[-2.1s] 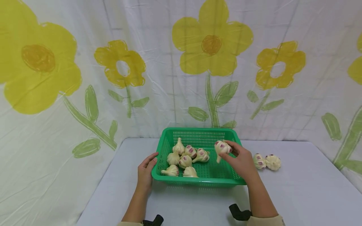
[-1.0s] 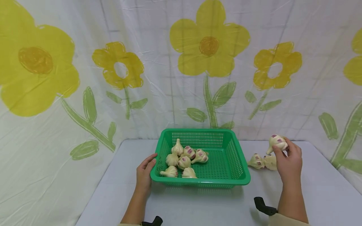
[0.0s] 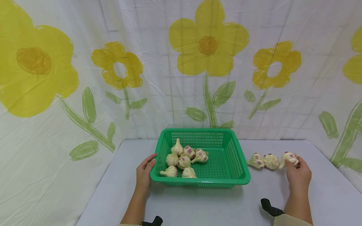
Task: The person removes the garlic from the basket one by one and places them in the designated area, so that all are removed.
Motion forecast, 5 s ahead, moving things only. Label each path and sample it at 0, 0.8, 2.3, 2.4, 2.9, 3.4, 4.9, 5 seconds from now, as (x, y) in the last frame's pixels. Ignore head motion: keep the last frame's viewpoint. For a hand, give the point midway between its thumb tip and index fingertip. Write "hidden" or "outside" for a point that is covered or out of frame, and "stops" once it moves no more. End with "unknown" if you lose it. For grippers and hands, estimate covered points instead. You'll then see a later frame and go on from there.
right hand: (292, 158) (287, 161) (288, 161) (288, 160) (290, 153) (264, 139) (183, 169) (183, 170)

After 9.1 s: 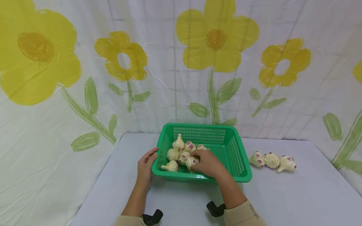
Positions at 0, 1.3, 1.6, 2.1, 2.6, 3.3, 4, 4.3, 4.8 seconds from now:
garlic bulb with purple marks: (192, 163) (194, 151) (207, 144) (251, 133) (293, 145) (317, 164) (311, 168) (308, 168) (305, 167)
right hand: (187, 162) (191, 151) (204, 144) (249, 133) (296, 144) (312, 161) (311, 168) (308, 167) (305, 164)

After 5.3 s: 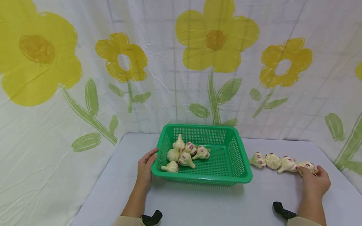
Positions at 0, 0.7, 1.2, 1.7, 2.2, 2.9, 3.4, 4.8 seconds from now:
right hand: (308, 166) (310, 159) (306, 150) (255, 138) (182, 151) (167, 165) stops

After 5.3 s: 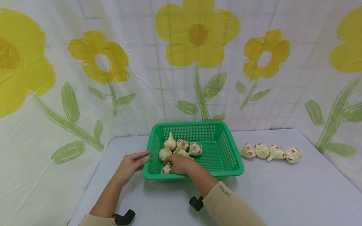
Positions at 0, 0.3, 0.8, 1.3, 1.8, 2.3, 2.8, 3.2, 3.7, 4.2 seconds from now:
garlic bulb with purple marks: (167, 169) (166, 169) (165, 167) (163, 165) (161, 163) (161, 158) (164, 155) (179, 149) (219, 136) (256, 138)
right hand: (162, 169) (162, 168) (161, 166) (160, 164) (158, 161) (158, 158) (162, 155) (178, 150) (220, 137) (257, 135)

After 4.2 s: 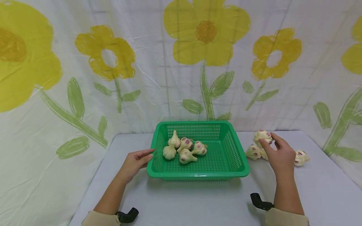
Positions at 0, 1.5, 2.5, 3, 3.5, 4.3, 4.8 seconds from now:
garlic bulb with purple marks: (262, 139) (255, 164) stops
right hand: (263, 136) (253, 160) (250, 159) (249, 159) (249, 159) (248, 140) (211, 143)

